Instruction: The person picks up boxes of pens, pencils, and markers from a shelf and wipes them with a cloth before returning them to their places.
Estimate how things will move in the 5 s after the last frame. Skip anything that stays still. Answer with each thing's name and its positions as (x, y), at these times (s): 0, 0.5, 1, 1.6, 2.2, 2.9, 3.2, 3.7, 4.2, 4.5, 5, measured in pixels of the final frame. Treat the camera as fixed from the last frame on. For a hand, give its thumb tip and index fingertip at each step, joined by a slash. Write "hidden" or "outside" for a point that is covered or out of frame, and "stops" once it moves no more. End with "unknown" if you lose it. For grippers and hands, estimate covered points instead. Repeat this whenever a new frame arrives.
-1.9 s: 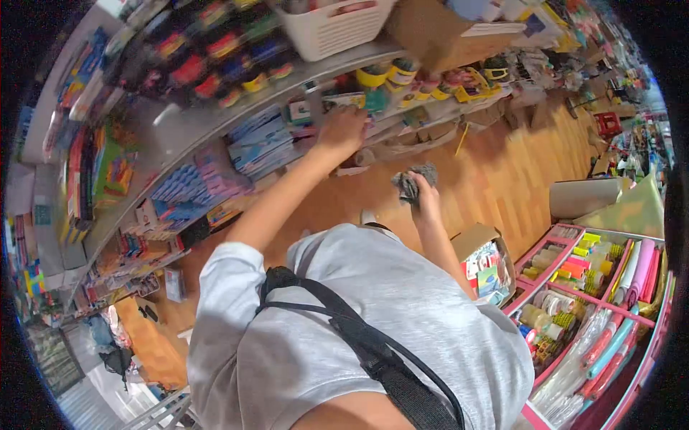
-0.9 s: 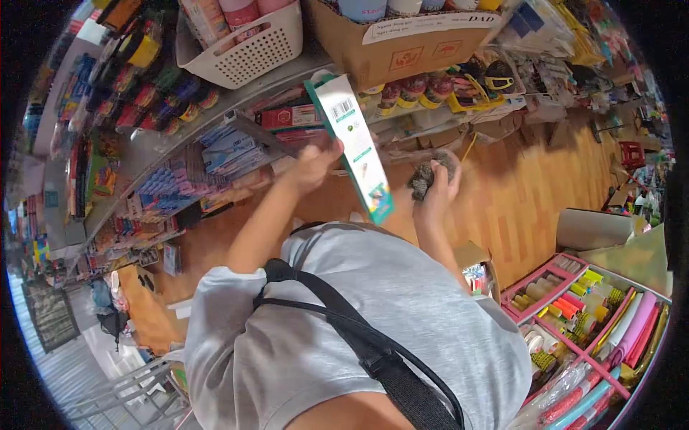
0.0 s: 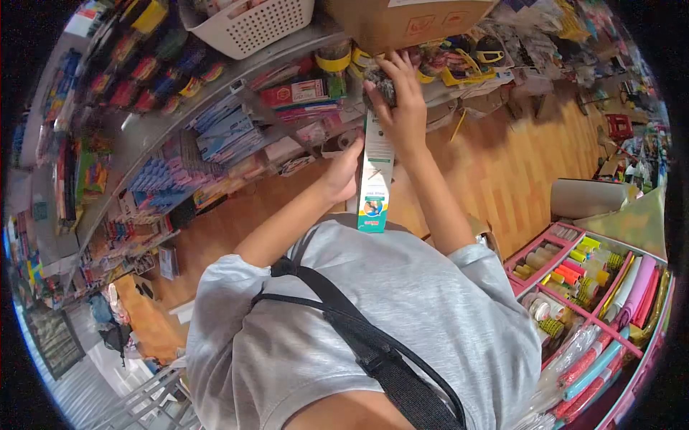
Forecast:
gray cleaning cloth: (383, 91) (342, 209) (294, 235) (307, 164) (237, 200) (278, 252) (319, 222) (274, 226) (217, 232) (250, 196) (281, 179)
teal and white pencil box: (377, 156) (321, 150) (300, 187) (284, 228) (256, 231) (204, 196) (87, 242) (68, 168) (58, 179) stops
left hand: (358, 130)/(387, 134) (290, 123)/(329, 125) (290, 181)/(307, 174) (246, 215)/(314, 219) (228, 203)/(289, 212) (179, 164)/(221, 174) (75, 239)/(87, 215) (64, 151)/(61, 154) (219, 245)/(215, 203) (269, 170)/(269, 157) (297, 171)/(295, 163)
right hand: (373, 86)/(384, 60) (328, 208)/(352, 178) (287, 217)/(296, 201) (284, 158)/(326, 122) (237, 203)/(223, 176) (278, 243)/(275, 216) (325, 210)/(331, 181) (275, 217)/(275, 189) (212, 219)/(219, 184) (206, 236)/(209, 224) (218, 231)/(223, 220)

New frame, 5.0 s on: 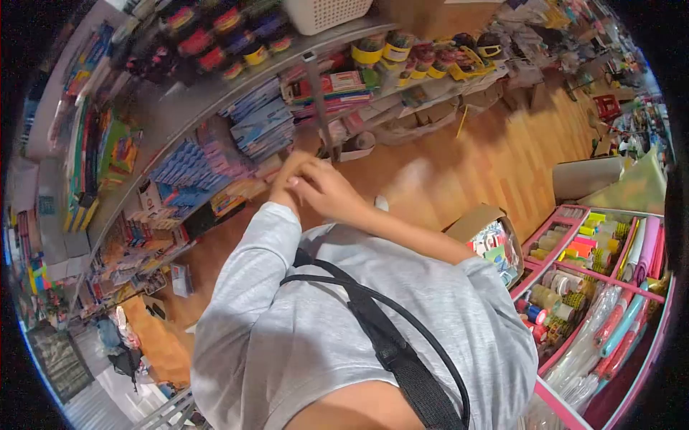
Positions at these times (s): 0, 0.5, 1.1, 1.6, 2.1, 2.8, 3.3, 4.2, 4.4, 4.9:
gray cleaning cloth: (322, 165) (348, 152) (361, 146) (431, 109) (445, 130) (400, 125) (394, 123) (371, 127) (369, 125) (341, 157)
red pencil box: (326, 84) (326, 84) (326, 84) (326, 84) (324, 91) (400, 112) (396, 125) (336, 145) (332, 152) (322, 153)
left hand: (335, 157)/(332, 152) (356, 153)/(351, 149) (375, 139)/(372, 137) (388, 97)/(389, 102) (337, 89)/(340, 96) (374, 116)/(389, 120) (368, 121)/(382, 124) (333, 180)/(315, 139) (316, 177)/(314, 161) (309, 192)/(312, 168)
right hand: (291, 189)/(292, 182) (370, 179)/(358, 181) (416, 170)/(406, 175) (429, 115)/(430, 95) (447, 129)/(449, 115) (396, 137)/(388, 112) (385, 131)/(380, 107) (361, 113)/(376, 104) (358, 109)/(375, 101) (332, 134)/(370, 119)

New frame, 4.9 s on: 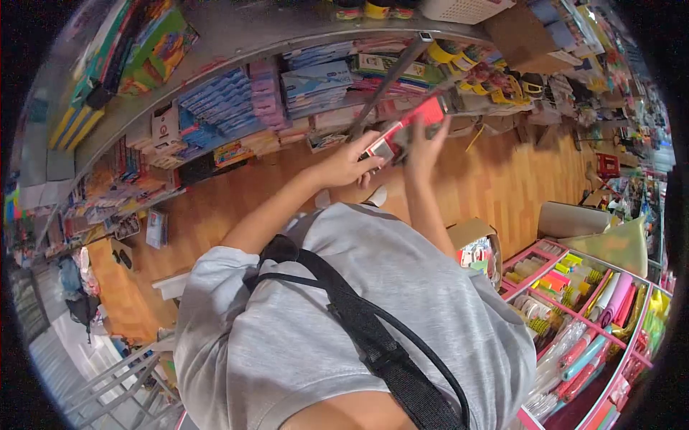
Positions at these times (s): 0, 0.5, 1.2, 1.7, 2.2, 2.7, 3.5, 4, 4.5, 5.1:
gray cleaning cloth: (411, 140) (379, 130) (434, 128) (442, 141) (443, 157) (477, 188) (507, 143) (462, 149) (446, 179) (443, 177)
red pencil box: (403, 130) (393, 130) (65, 60) (104, 33) stops
green and white pencil box: (398, 68) (398, 68) (398, 68) (398, 68) (398, 68) (398, 71) (490, 138) (458, 139) (428, 164) (442, 154)
left hand: (380, 163)/(386, 141) (369, 159)/(376, 142) (34, 121)/(55, 102) (72, 59)/(74, 71) (422, 128)/(419, 113) (395, 65)/(391, 57) (484, 138)/(481, 147) (453, 133)/(454, 141) (431, 149)/(431, 156) (425, 192)/(430, 151)
right hand: (416, 116)/(446, 115) (371, 132)/(382, 108) (446, 111)/(441, 109) (452, 126)/(447, 122) (458, 145)/(453, 142) (488, 177)/(482, 177) (500, 136)/(513, 120) (452, 147)/(468, 122) (457, 148)/(447, 145) (476, 161)/(443, 138)

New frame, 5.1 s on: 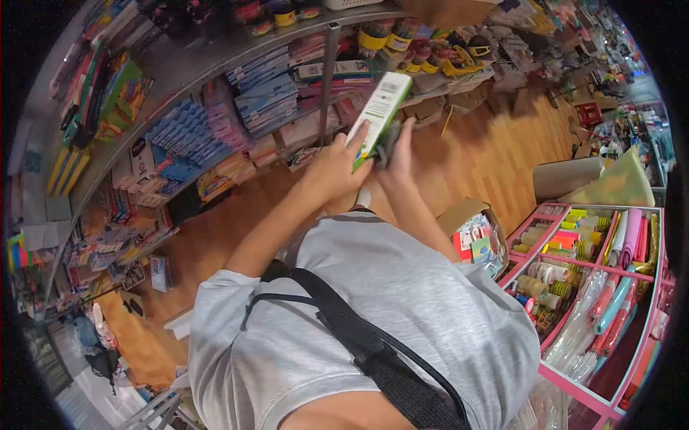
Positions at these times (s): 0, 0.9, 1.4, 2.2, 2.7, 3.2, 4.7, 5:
gray cleaning cloth: (388, 145) (365, 135) (366, 143) (404, 155) (411, 134) (465, 114) (472, 75) (476, 77)
green and white pencil box: (376, 121) (343, 87) (263, 106) (74, 88) (82, 60) stops
teal and white pencil box: (336, 70) (336, 70) (336, 70) (336, 70) (336, 70) (337, 73) (454, 76) (453, 69)
left hand: (368, 161)/(362, 122) (362, 142)/(343, 102) (285, 146)/(246, 108) (77, 81)/(70, 92) (357, 114)/(354, 104) (345, 71)/(342, 67) (444, 67)/(457, 75) (453, 62)/(456, 71)
right hand: (414, 119)/(377, 110) (372, 113)/(345, 122) (379, 105)/(357, 118) (420, 130)/(399, 133) (426, 115)/(404, 117) (473, 98)/(455, 102) (467, 85)/(470, 69) (471, 92)/(473, 75)

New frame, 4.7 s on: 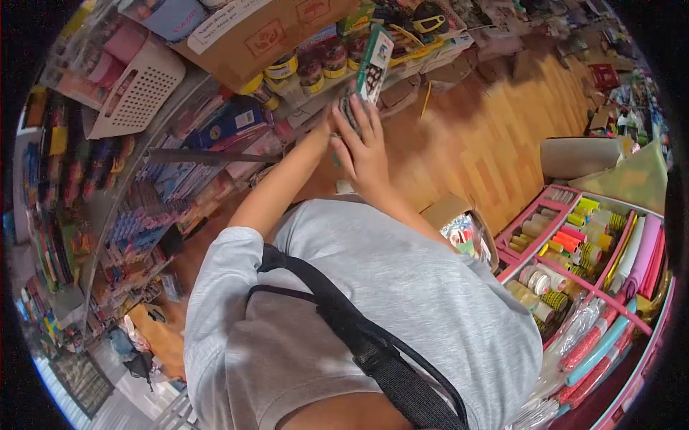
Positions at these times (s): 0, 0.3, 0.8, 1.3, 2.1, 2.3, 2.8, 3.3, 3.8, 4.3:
gray cleaning cloth: (347, 116) (354, 118) (418, 67) (357, 134) (388, 84) (383, 119) (313, 170) (334, 184) (301, 176) (356, 171)
teal and white pencil box: (366, 88) (354, 85) (385, 117) (353, 103) (311, 149) (215, 230) (42, 307) (45, 233) (44, 257) (44, 257)
left hand: (342, 85)/(366, 89) (344, 80)/(357, 89) (384, 110)/(379, 90) (321, 82)/(365, 78) (298, 123)/(325, 129) (193, 226)/(212, 211) (31, 289)/(31, 288) (44, 229)/(37, 230) (38, 239)/(31, 239) (250, 127)/(245, 120)
right hand: (340, 137)/(338, 111) (349, 146)/(344, 120) (414, 60)/(428, 45) (361, 159)/(344, 138) (376, 62)/(373, 57) (376, 96)/(373, 94) (300, 147)/(297, 147) (327, 163)/(327, 158) (294, 154)/(293, 149) (355, 146)/(352, 143)

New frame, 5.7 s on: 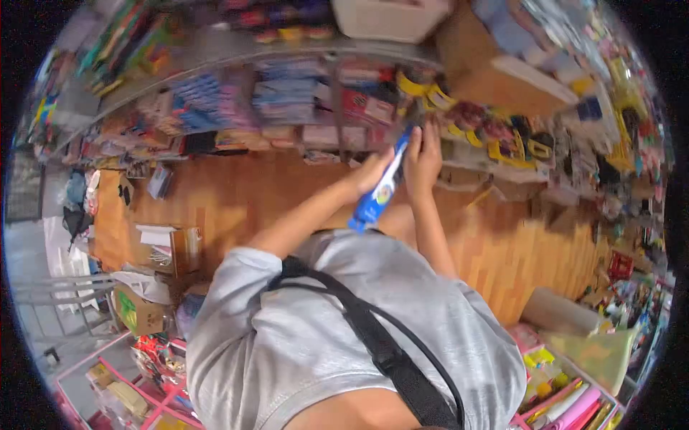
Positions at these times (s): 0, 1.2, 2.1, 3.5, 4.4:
gray cleaning cloth: (418, 120) (223, 203) (329, 220) (445, 234) (435, 214)
blue marker box: (384, 181) (185, 148) (103, 30) stops
red and pink pencil box: (366, 107) (366, 107) (366, 107) (366, 108) (417, 152)
left hand: (393, 149)/(399, 175) (142, 145)/(159, 146) unknown
right hand: (417, 131)/(426, 118) (212, 169)/(211, 173) (350, 205)/(334, 198) (462, 223)/(448, 214) (447, 193)/(439, 183)

